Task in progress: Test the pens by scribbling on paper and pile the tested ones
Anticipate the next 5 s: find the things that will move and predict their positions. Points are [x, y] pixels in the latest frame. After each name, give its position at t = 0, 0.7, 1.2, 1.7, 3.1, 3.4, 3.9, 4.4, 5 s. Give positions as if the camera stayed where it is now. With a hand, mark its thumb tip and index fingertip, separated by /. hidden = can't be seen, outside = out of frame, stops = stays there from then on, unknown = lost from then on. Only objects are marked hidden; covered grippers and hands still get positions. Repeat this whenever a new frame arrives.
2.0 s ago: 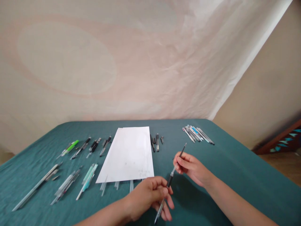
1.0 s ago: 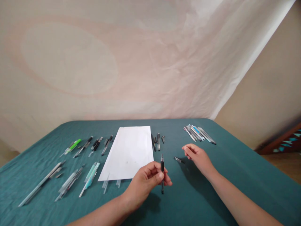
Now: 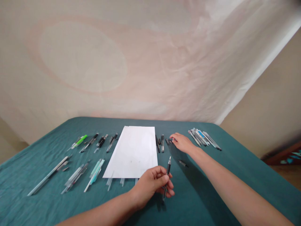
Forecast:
clear pen with black grip: [167, 180] [168, 188] [169, 193] [170, 194] [167, 193] [168, 190] [173, 188] stops
left hand: [170, 176]/[171, 179] [173, 181]/[173, 184] [174, 186]/[176, 190] [174, 187]/[177, 192] [172, 184]/[176, 191] [173, 184]/[177, 191] [177, 187]/[178, 191] stops
right hand: [174, 141]/[171, 140] [180, 160]/[178, 159] [180, 168]/[179, 168] [183, 170]/[181, 170] [180, 173]/[179, 177] [181, 174]/[179, 172] [180, 176]/[174, 171] stops

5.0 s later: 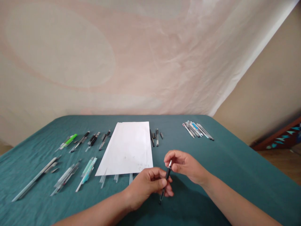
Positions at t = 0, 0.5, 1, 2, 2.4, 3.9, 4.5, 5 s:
clear pen with black grip: [166, 181] [165, 183] [165, 179] [187, 154] [188, 153] [179, 156] [179, 158] [183, 157]
white sheet of paper: [129, 146] [129, 146] [129, 146] [130, 146] hidden [148, 146] stops
left hand: [169, 181]/[171, 183] [168, 180]/[171, 184] [169, 181]/[169, 184] [122, 173]/[139, 154] unknown
right hand: [173, 167]/[167, 164] [172, 166]/[164, 165] [169, 165]/[164, 169] [182, 140]/[175, 141] [180, 145]/[179, 145] [167, 156]/[167, 158] [168, 157]/[168, 158] [171, 158]/[172, 161]

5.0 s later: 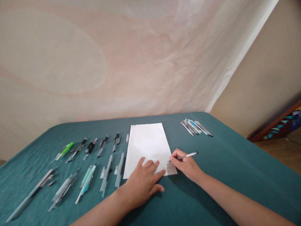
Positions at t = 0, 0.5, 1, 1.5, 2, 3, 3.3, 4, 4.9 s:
clear pen with black grip: [183, 157] [183, 160] [183, 160] [182, 160] [182, 160] [182, 159] [182, 160] [185, 169] [165, 175]
right hand: [172, 159]/[173, 162] [172, 161]/[174, 164] [171, 161]/[174, 165] [172, 161]/[174, 165] [172, 161]/[174, 165] [173, 161]/[175, 165] [173, 161]/[175, 165] [174, 163]/[169, 158] [170, 170]/[161, 160]

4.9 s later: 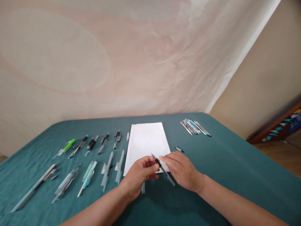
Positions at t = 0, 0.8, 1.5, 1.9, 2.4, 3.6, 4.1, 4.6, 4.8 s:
clear pen with black grip: [163, 170] [156, 170] [153, 168] [151, 167] [151, 166] [158, 147] [212, 127] [205, 129] [205, 129]
clear pen cap with black clip: [179, 149] [171, 152] [166, 162] [167, 163] [166, 164] [149, 136] [206, 122] [201, 124] [200, 125]
left hand: [160, 165]/[159, 164] [161, 165]/[162, 167] [158, 169]/[161, 168] [154, 168]/[157, 169] [155, 167]/[159, 167] [156, 165]/[155, 151] [151, 174]/[159, 156] [149, 174]/[159, 162] [143, 166]/[156, 156]
right hand: [169, 166]/[160, 157] [175, 151]/[173, 148] [168, 164]/[166, 162] [168, 165]/[167, 166] [170, 166]/[172, 172] [170, 160]/[169, 163] [216, 133]/[217, 135] [213, 134]/[213, 135] [213, 135]/[213, 135]

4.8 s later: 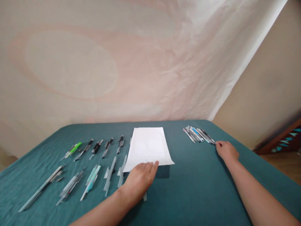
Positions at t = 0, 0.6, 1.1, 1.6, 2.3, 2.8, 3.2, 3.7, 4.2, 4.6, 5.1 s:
white sheet of paper: [149, 148] [123, 146] [123, 157] stops
clear pen barrel with black grip: hidden [158, 144] [158, 144] [162, 151] [170, 164] [176, 166] [174, 167] [191, 158] stops
left hand: [146, 172]/[159, 163] [118, 169]/[132, 159] [117, 195]/[132, 186] [118, 194]/[130, 184] [137, 184]/[149, 180] [167, 168]/[166, 166] [165, 169]/[163, 167] [158, 159]/[156, 159] stops
right hand: [218, 143]/[217, 143] [178, 145]/[174, 144] [160, 136]/[161, 137] unknown

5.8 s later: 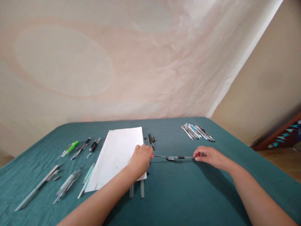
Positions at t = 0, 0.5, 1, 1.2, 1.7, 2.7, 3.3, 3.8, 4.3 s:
clear pen barrel with black grip: [185, 158] [185, 157] [185, 158] [185, 158] [185, 157] [184, 157] [171, 165] [161, 162] [154, 167]
left hand: [153, 155]/[152, 157] [153, 155]/[152, 156] [153, 155]/[152, 157] [153, 154]/[152, 157] [152, 155]/[152, 156] [152, 153]/[151, 156] [165, 158]/[163, 149] [164, 152]/[164, 156] [157, 158]/[157, 161]
right hand: [196, 159]/[195, 159] [196, 159]/[195, 159] [196, 159]/[195, 160] [196, 159]/[195, 160] [196, 158]/[195, 160] [197, 157]/[195, 161] [179, 175]/[178, 175] [173, 157]/[173, 159] [155, 139]/[156, 140]

